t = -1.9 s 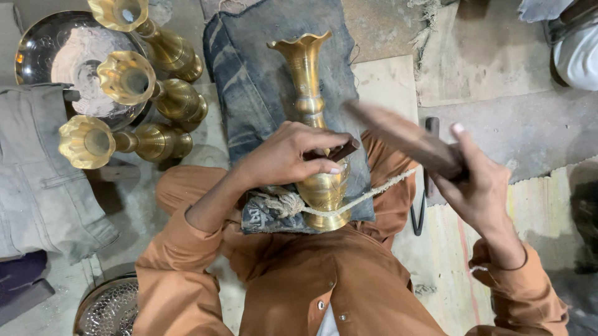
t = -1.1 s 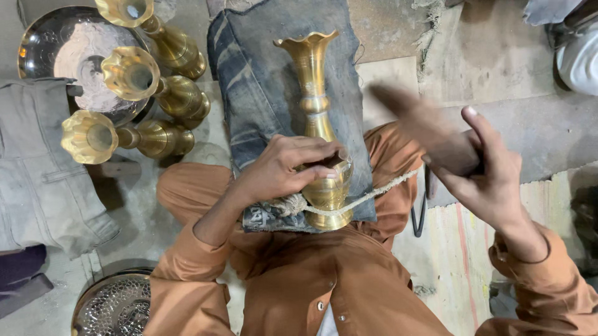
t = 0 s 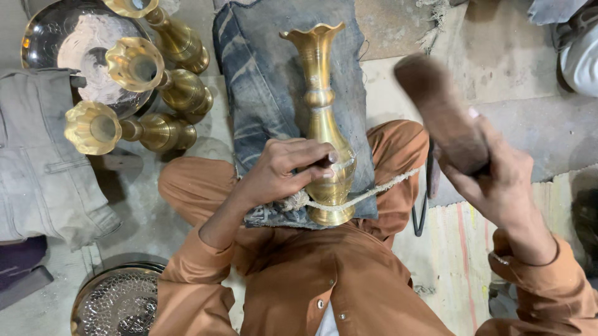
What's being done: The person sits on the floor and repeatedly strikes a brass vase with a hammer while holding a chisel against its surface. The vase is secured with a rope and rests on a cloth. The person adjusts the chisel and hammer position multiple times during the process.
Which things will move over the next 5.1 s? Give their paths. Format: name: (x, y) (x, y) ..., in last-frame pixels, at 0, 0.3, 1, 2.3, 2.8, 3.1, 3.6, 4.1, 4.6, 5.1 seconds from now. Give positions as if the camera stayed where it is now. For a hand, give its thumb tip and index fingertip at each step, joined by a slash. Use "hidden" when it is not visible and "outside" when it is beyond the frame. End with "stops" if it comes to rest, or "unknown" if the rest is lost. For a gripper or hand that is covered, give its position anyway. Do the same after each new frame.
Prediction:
long dark wooden striking stick: (448, 126) (413, 179) (400, 170) (418, 63) (390, 112) (406, 94) (398, 117) (442, 152) (386, 188) (396, 200)
small dark metal chisel: (323, 161) (270, 139) (256, 160) (310, 139) (313, 139) (309, 135) (324, 144) (343, 159) (349, 176) (353, 183)
left hand: (326, 173)/(329, 155) (284, 149)/(274, 123) (272, 167)/(257, 145) (321, 151)/(307, 121) (322, 150)/(310, 117) (322, 148)/(307, 116) (334, 156)/(325, 129) (342, 173)/(357, 144) (337, 188)/(370, 170) (337, 193)/(372, 185)
right hand: (449, 162)/(480, 114) (417, 194)/(424, 166) (383, 204)/(391, 196) (440, 122)/(445, 67) (421, 130)/(410, 83) (442, 121)/(437, 63) (420, 140)/(426, 87) (399, 184)/(423, 161) (387, 202)/(418, 183) (389, 199)/(419, 184)

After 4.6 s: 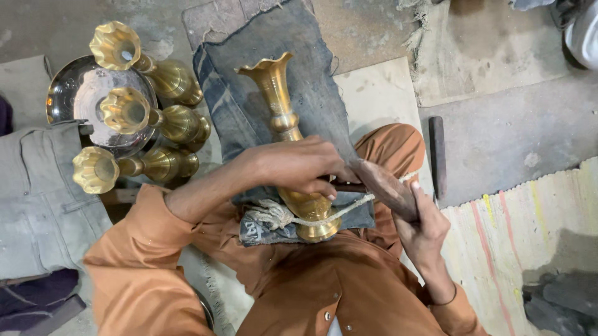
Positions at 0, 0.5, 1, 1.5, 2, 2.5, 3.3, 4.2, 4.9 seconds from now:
long dark wooden striking stick: (391, 193) (400, 206) (415, 202) (456, 215) (449, 206) (398, 177) (389, 87) (325, 109) (382, 99)
small dark metal chisel: (344, 187) (349, 194) (351, 188) (349, 196) (347, 192) (338, 177) (308, 154) (264, 174) (288, 165)
left hand: (333, 200)/(364, 179) (334, 205)/(368, 194) (337, 200)/(371, 184) (334, 204)/(365, 198) (327, 202)/(360, 191) (330, 190)/(354, 168) (314, 168)/(309, 138) (285, 173)/(268, 162) (303, 170)/(287, 146)
right hand: (394, 208)/(422, 186) (393, 205)/(421, 187) (399, 201)/(431, 184) (405, 198)/(451, 184) (390, 192)/(405, 189) (399, 187)/(423, 156) (397, 134)/(397, 82) (385, 110)/(333, 71) (437, 99)/(395, 70)

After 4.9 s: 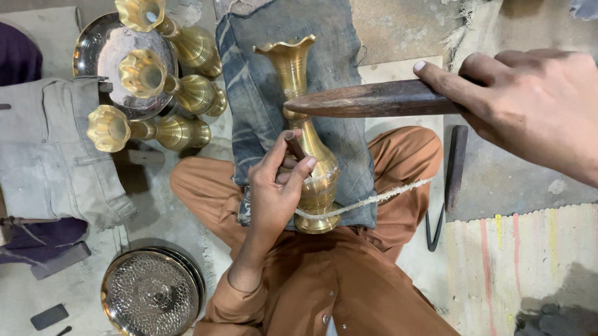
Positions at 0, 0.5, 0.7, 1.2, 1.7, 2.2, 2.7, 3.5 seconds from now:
long dark wooden striking stick: (406, 98) (378, 80) (373, 100) (383, 102) (368, 66) (338, 85) (364, 134) (355, 153)
small dark metal chisel: (298, 152) (299, 158) (298, 160) (294, 159) (297, 161) (291, 169) hidden hidden
left hand: (312, 159)/(300, 132) (313, 165)/(300, 145) (315, 166)/(301, 152) (311, 166)/(295, 141) (313, 167)/(302, 150) (309, 172)/(298, 159) (305, 175)/(293, 162) (298, 193)/(283, 185)
right hand: (465, 106)/(426, 69) (427, 117)/(393, 46) (430, 115)/(387, 58) (443, 104)/(396, 56) (422, 109)/(384, 30) (412, 112)/(365, 42) (429, 116)/(345, 86) (403, 131)/(317, 121)

